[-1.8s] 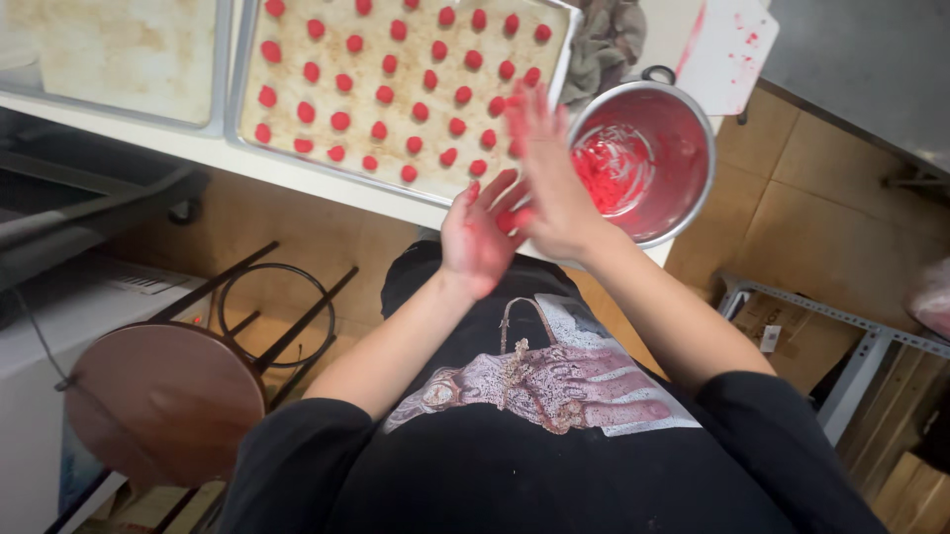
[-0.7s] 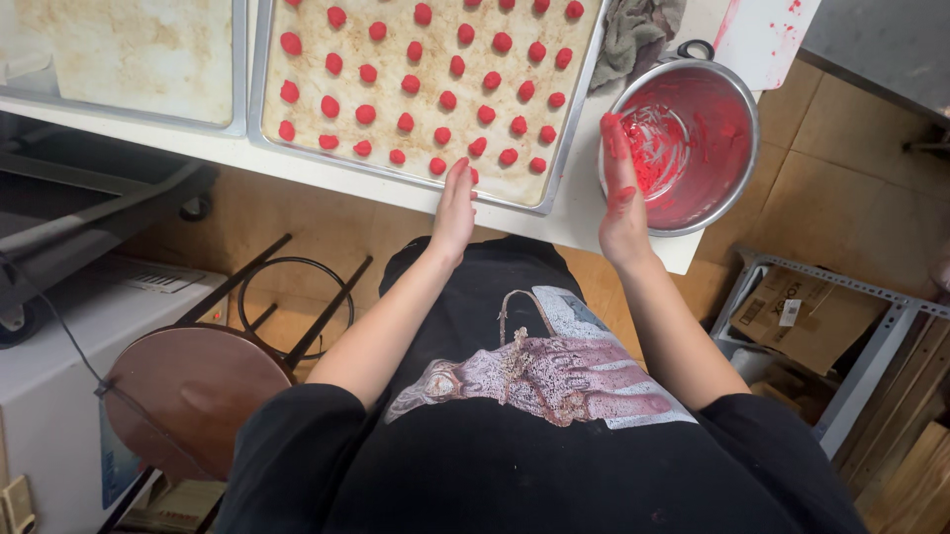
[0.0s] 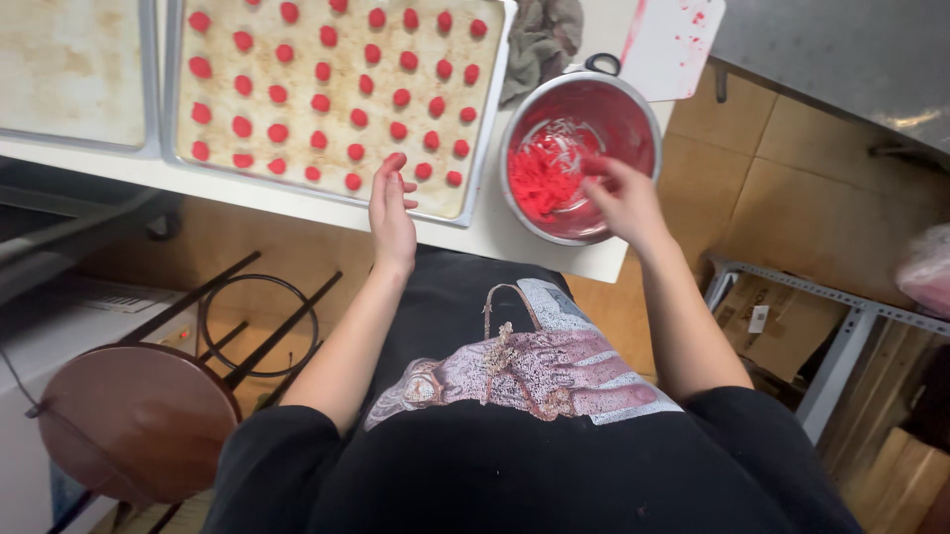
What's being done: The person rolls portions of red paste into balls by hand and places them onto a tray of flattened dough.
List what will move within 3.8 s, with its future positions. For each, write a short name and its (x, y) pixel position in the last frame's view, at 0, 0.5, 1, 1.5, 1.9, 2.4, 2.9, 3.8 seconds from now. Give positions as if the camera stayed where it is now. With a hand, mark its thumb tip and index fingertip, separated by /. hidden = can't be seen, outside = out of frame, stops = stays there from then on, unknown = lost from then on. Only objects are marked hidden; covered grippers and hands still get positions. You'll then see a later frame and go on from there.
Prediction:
red paste ball: hidden hidden (556, 187) (557, 189) (496, 192) (434, 192) (413, 211) (495, 191)
left hand: (395, 174)/(404, 155) (439, 178)/(451, 160) (498, 157)/(530, 137) (517, 134)/(539, 125) (465, 139)/(495, 134) (382, 130)/(425, 122) (358, 151)/(408, 139) (459, 122)/(506, 115)
right hand: (586, 183)/(584, 164) (520, 171)/(534, 150) (590, 188)/(559, 184) (579, 227)/(564, 197) (512, 244)/(489, 197) (554, 186)/(543, 157) (543, 188)/(560, 120) (605, 223)/(614, 149)

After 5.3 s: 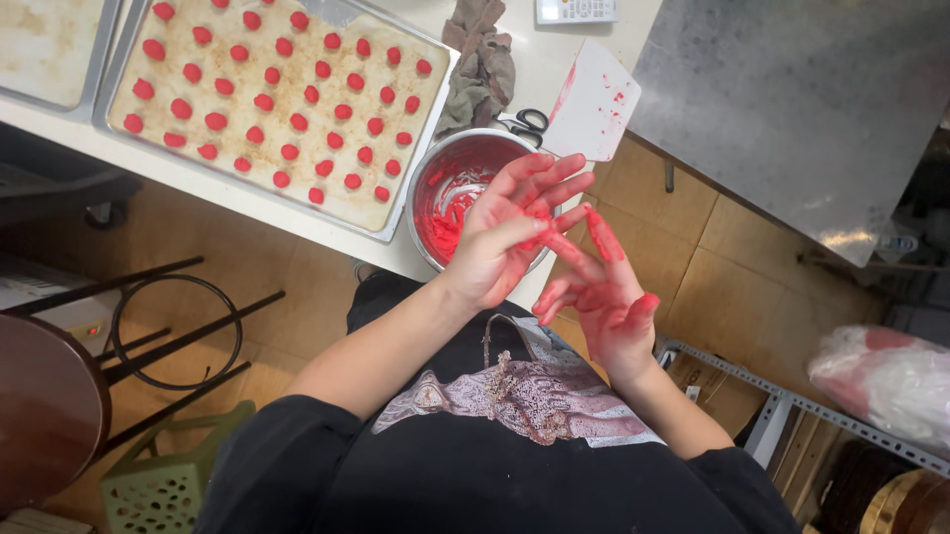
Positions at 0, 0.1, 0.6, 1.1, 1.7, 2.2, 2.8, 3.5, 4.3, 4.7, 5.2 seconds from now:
red paste ball: (530, 242) (528, 242) (480, 225) (444, 206) (429, 210) (450, 223) hidden hidden hidden (316, 245) (336, 226)
left hand: (541, 217)/(550, 158) (543, 218)/(548, 158) (492, 224)/(512, 144) (443, 214)/(481, 127) (446, 192)/(467, 124) (454, 186)/(502, 140) (480, 159)/(541, 146) (498, 184)/(544, 160) (327, 185)/(390, 168) (290, 188)/(355, 184) (308, 200)/(344, 203)
right hand: (664, 301)/(594, 212) (652, 307)/(588, 215) (626, 295)/(584, 205) (448, 230)/(454, 198) (435, 239)/(452, 198) (507, 251)/(531, 156) (457, 276)/(489, 148) (507, 299)/(500, 175) (330, 290)/(331, 163) (296, 245)/(313, 139) (364, 244)/(376, 174)

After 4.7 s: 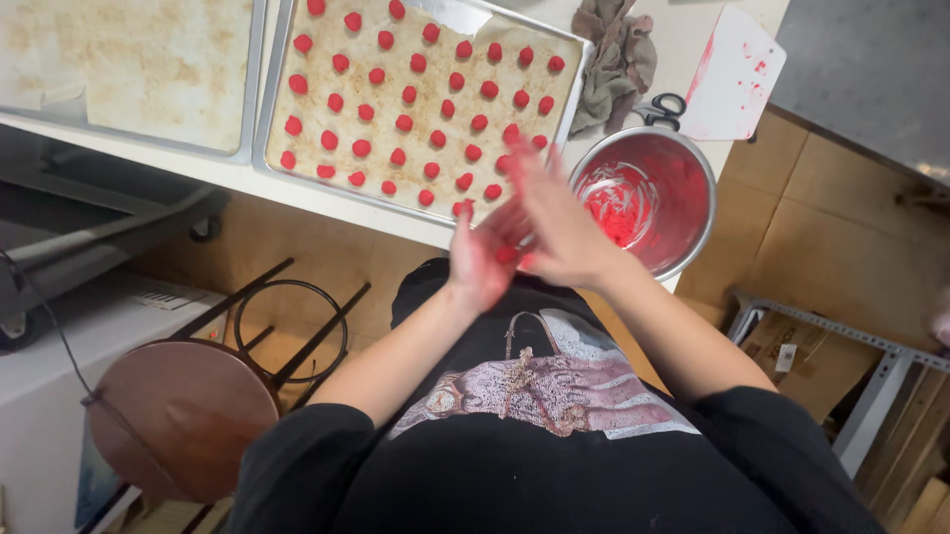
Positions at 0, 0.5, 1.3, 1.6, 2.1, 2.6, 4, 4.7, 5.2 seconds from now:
red paste ball: (506, 255) (484, 223) (472, 200) (486, 192) stops
left hand: (464, 201)/(517, 189) (461, 207)/(486, 205) (510, 251)/(506, 217) (511, 247)/(510, 225) (527, 230)/(528, 215) (559, 221)/(545, 197) (596, 176)/(604, 124) (589, 143)/(643, 100) (555, 137)/(590, 84)
right hand: (518, 263)/(513, 157) (585, 255)/(565, 180) (678, 246)/(657, 170) (644, 204)/(643, 190) (604, 245)/(596, 211) (618, 197)/(620, 181) (595, 227)/(578, 200) (614, 272)/(623, 245) (645, 253)/(629, 218)

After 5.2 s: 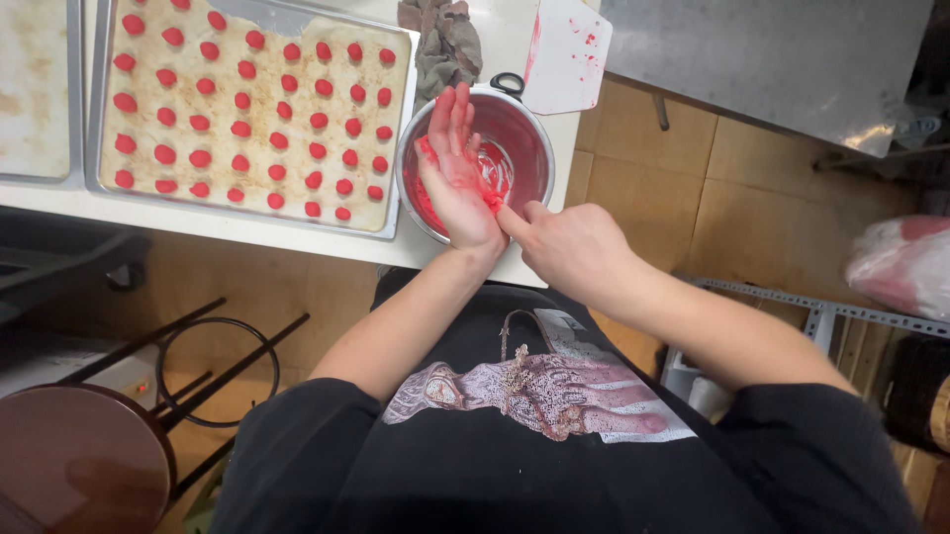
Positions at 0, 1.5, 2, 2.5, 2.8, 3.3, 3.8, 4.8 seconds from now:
red paste lump: (491, 200) (424, 197) (410, 193) (402, 194) (410, 191) (422, 189) (461, 180) (424, 193)
left hand: (421, 142)/(449, 87) (351, 115)/(419, 77) (361, 106)/(426, 83) (368, 116)/(412, 100) (371, 119)/(410, 101) (386, 108)/(432, 91) (412, 92)/(483, 70) (377, 87)/(454, 72)
right hand: (533, 246)/(512, 213) (447, 289)/(443, 212) (458, 255)/(472, 177) (544, 207)/(559, 167) (540, 203)/(568, 160) (521, 194)/(501, 165) (479, 251)/(472, 188) (501, 227)/(460, 199)

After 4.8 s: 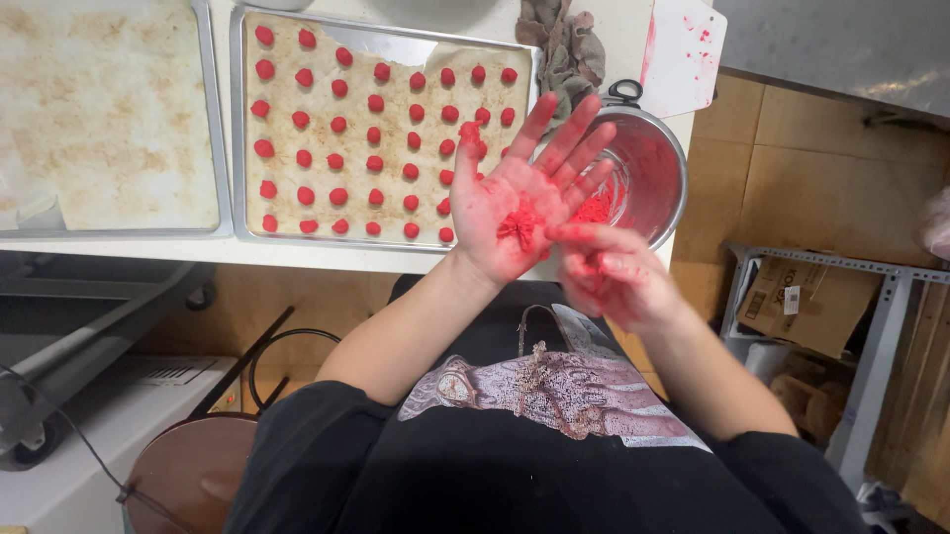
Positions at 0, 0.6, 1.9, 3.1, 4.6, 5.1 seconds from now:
red paste lump: (518, 225) (517, 203) (666, 187) (580, 199) (606, 176) (593, 157)
left hand: (467, 122)/(551, 104) (441, 108)/(523, 71) (664, 129)/(690, 83) (592, 169)/(611, 97) (586, 108)/(643, 95) (524, 97)/(614, 51)
right hand: (607, 259)/(555, 229) (581, 281)/(593, 204) (702, 270)/(674, 177) (671, 229)/(686, 111) (674, 262)/(676, 153) (585, 276)/(607, 171)

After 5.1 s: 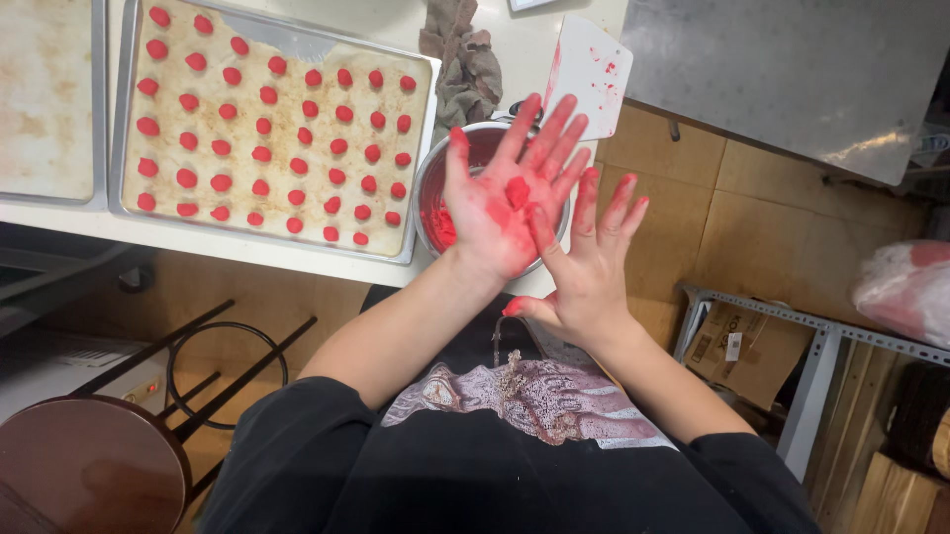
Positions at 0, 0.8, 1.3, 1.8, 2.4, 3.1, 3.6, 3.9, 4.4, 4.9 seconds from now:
red paste lump: (517, 191) (551, 231) (530, 240) (522, 230) (526, 219) (519, 256) (355, 266) (342, 273) (406, 242) (451, 225)
left hand: (452, 125)/(540, 92) (512, 127)/(607, 125) (456, 129)/(556, 116) (493, 140)/(565, 125) (512, 145)/(569, 132) (496, 203)/(549, 194) (308, 237)/(347, 202) (293, 249)/(330, 208) (366, 205)/(408, 172) (428, 183)/(468, 150)
right hand: (502, 307)/(529, 206) (629, 296)/(633, 176) (616, 282)/(576, 182) (605, 287)/(576, 193) (649, 294)/(593, 211) (550, 262)/(533, 163) (477, 238)/(491, 178) (475, 256)/(477, 184) (500, 260)/(462, 225) (466, 331)/(460, 214)

